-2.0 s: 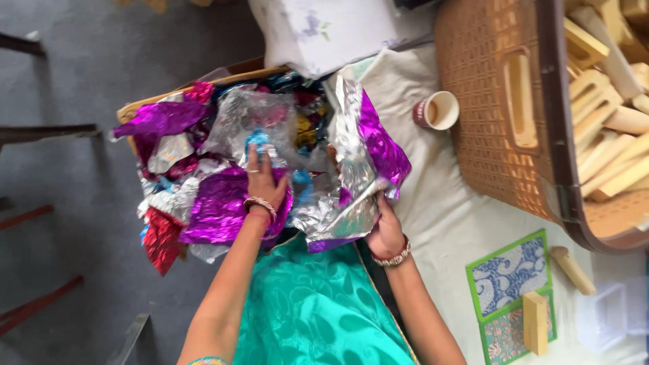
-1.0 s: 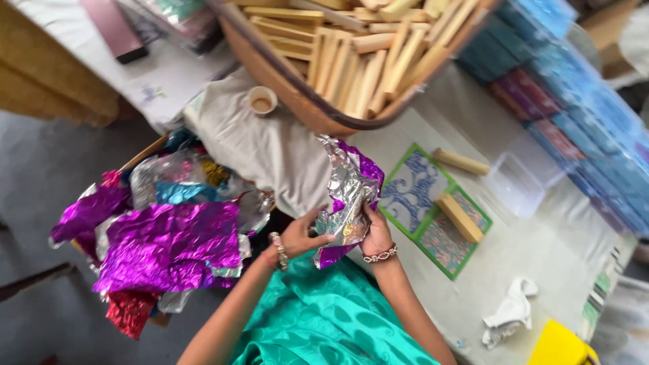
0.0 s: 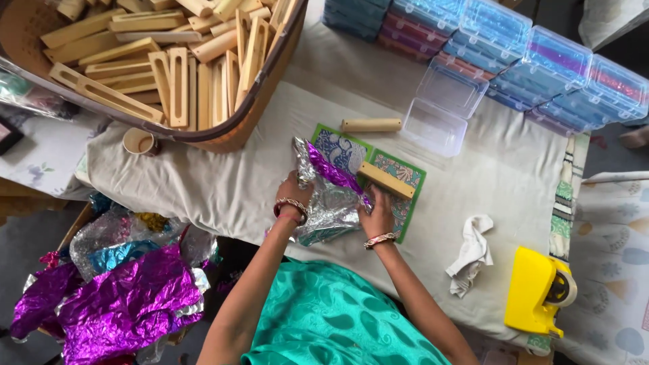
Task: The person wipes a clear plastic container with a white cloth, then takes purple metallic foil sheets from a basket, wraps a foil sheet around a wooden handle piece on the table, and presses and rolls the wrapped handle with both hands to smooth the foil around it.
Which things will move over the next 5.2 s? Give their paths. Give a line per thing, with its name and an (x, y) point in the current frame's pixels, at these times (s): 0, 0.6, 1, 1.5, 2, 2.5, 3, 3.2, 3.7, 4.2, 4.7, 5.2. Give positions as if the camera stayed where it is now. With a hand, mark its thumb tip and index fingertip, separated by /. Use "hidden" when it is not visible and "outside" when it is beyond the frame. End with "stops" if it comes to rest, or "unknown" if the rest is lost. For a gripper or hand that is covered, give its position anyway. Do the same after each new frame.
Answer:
purple and silver foil sheet: (327, 195) (328, 204) (333, 195) (326, 198) (323, 204) (327, 198) (325, 194) (322, 205) (326, 218) (331, 219) (320, 213) (311, 210)
left hand: (313, 183)/(298, 172) (294, 175)/(295, 173) (293, 168)/(296, 166) (305, 198)/(287, 181) (260, 181)/(257, 182) (303, 192)/(309, 192) (302, 192)/(308, 191) (288, 184)/(302, 187) (301, 199)/(302, 193) (300, 201)/(300, 198) (278, 178)/(273, 182) (276, 204)/(270, 204)
right hand: (359, 205)/(368, 194) (379, 161)/(379, 157) (386, 168)/(390, 159) (338, 218)/(339, 195) (336, 218)/(338, 192) (368, 169)/(359, 169) (353, 148)/(351, 157) (349, 186)/(347, 188) (365, 223)/(369, 227) (367, 201)/(373, 203) (354, 205)/(364, 206) (359, 206)/(365, 208)

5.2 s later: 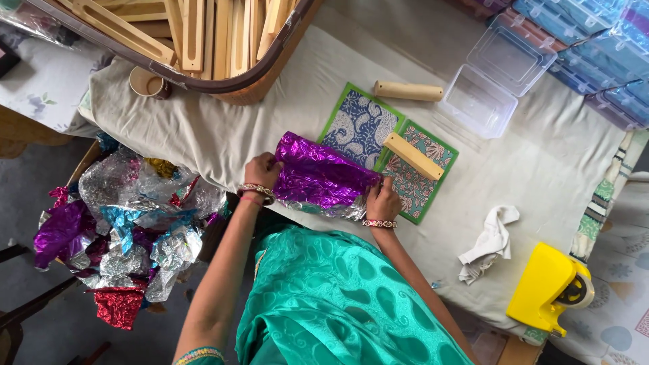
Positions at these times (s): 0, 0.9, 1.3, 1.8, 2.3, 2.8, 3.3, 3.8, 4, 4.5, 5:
purple and silver foil sheet: (322, 177) (326, 182) (327, 184) (337, 185) (332, 187) (332, 189) (335, 187) (334, 187) (334, 185) (343, 183) (380, 179)
wooden handle piece: (414, 156) (414, 156) (414, 156) (414, 156) (454, 174) (477, 188) stops
left hand: (285, 166)/(279, 166) (290, 173)/(277, 163) (324, 173)/(325, 149) (328, 174)/(323, 144) (325, 176)/(320, 146) (325, 177)/(320, 147) (325, 176)/(321, 146) (327, 175)/(321, 145) (326, 174)/(321, 145) (334, 173)/(323, 142) (374, 168)/(377, 138)
right hand: (375, 179)/(382, 181) (323, 183)/(335, 153) (328, 187)/(341, 156) (390, 203)/(414, 181) (449, 186)/(462, 162) (383, 168)/(382, 180) (394, 160)/(399, 154) (365, 207)/(383, 181) (371, 175)/(395, 164) (379, 162)/(386, 154) (374, 129)/(371, 113)

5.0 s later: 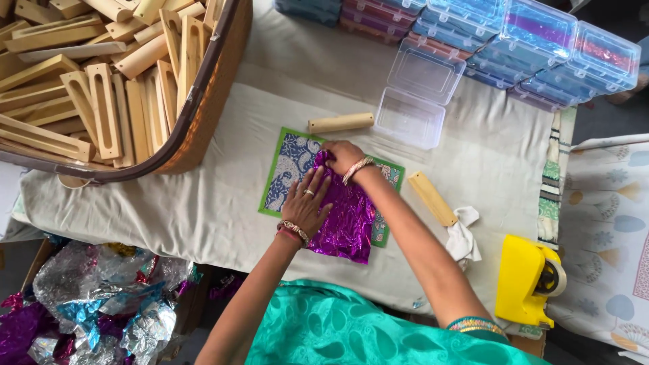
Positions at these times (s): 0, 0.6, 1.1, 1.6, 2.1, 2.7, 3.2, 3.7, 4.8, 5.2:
left hand: (330, 202)/(326, 173) (330, 205)/(324, 177) (326, 205)/(324, 176) (324, 185)/(325, 164) (301, 162)/(291, 140) (293, 209)/(276, 184) (331, 189)/(327, 167) stops
right hand: (326, 162)/(321, 147) (338, 186)/(347, 162) (325, 200)/(332, 178) (324, 199)/(330, 176) (324, 199)/(331, 177) (324, 199)/(331, 177) (327, 199)/(331, 176) (352, 200)/(367, 179) (364, 196)/(377, 187) (378, 194)/(386, 191)

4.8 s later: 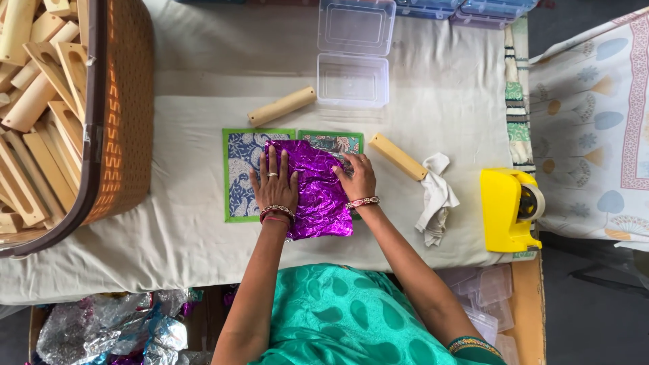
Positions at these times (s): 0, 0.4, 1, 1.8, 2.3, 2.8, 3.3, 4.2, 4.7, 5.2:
left hand: (294, 172)/(283, 149) (294, 171)/(283, 149) (296, 172)/(283, 149) (291, 175)/(274, 153) (271, 180)/(256, 161) (298, 168)/(288, 144) (298, 213)/(292, 187) (307, 184)/(302, 159) stops
right hand: (332, 168)/(342, 155) (343, 163)/(350, 158) (306, 191)/(315, 162) (308, 180)/(319, 153) (306, 180)/(317, 152) (307, 180)/(317, 154) (306, 180)/(316, 153) (346, 172)/(351, 150) (336, 196)/(344, 176) (313, 212)/(316, 182)

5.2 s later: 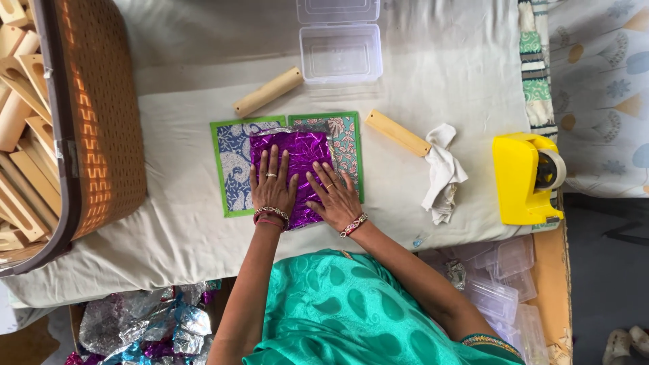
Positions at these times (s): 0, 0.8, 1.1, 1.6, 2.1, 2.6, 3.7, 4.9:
purple and silver foil sheet: (294, 176) (297, 178) (299, 178) (300, 179) (299, 185) (299, 183) (299, 183) (304, 195)
wooden handle piece: (398, 134) (398, 134) (398, 134) (398, 134) (291, 154) (292, 144) (297, 150) (303, 169)
left hand: (296, 175)/(286, 149) (308, 175)/(287, 145) (310, 177)/(287, 146) (309, 178)/(286, 146) (311, 183)/(287, 154) (294, 182)/(269, 158) (280, 151)/(249, 123) (277, 180)/(272, 177)
right hand: (306, 204)/(307, 172) (310, 200)/(314, 170) (320, 192)/(330, 155) (396, 145)/(402, 120) (297, 164)/(289, 140) (301, 156)/(291, 133) (316, 140)/(320, 111) (329, 171)/(334, 164)

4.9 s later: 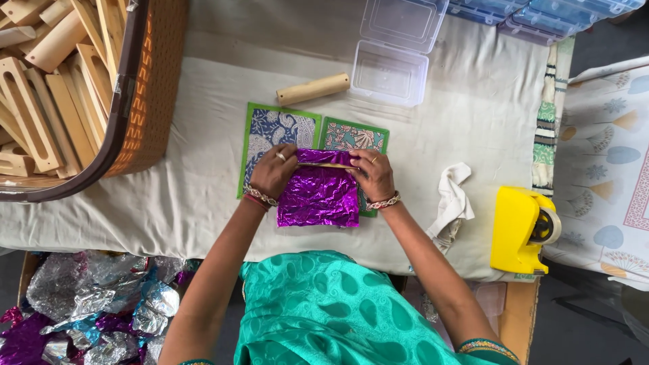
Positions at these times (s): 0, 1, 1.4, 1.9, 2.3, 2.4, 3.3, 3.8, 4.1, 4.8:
left hand: (297, 165)/(294, 161) (293, 168)/(297, 162) (295, 170)/(298, 163) (294, 185)/(295, 178) (290, 187)/(288, 179) (288, 186)/(288, 178) (294, 161)/(296, 149) (287, 172)/(286, 139) (277, 173)/(280, 136) (278, 155)/(280, 170)
right hand: (347, 169)/(354, 164) (352, 153)/(358, 151) (339, 163)/(342, 151) (338, 178)/(343, 157) (337, 182)/(343, 158) (339, 180)/(345, 159) (341, 168)/(342, 150) (341, 179)/(342, 156) stops

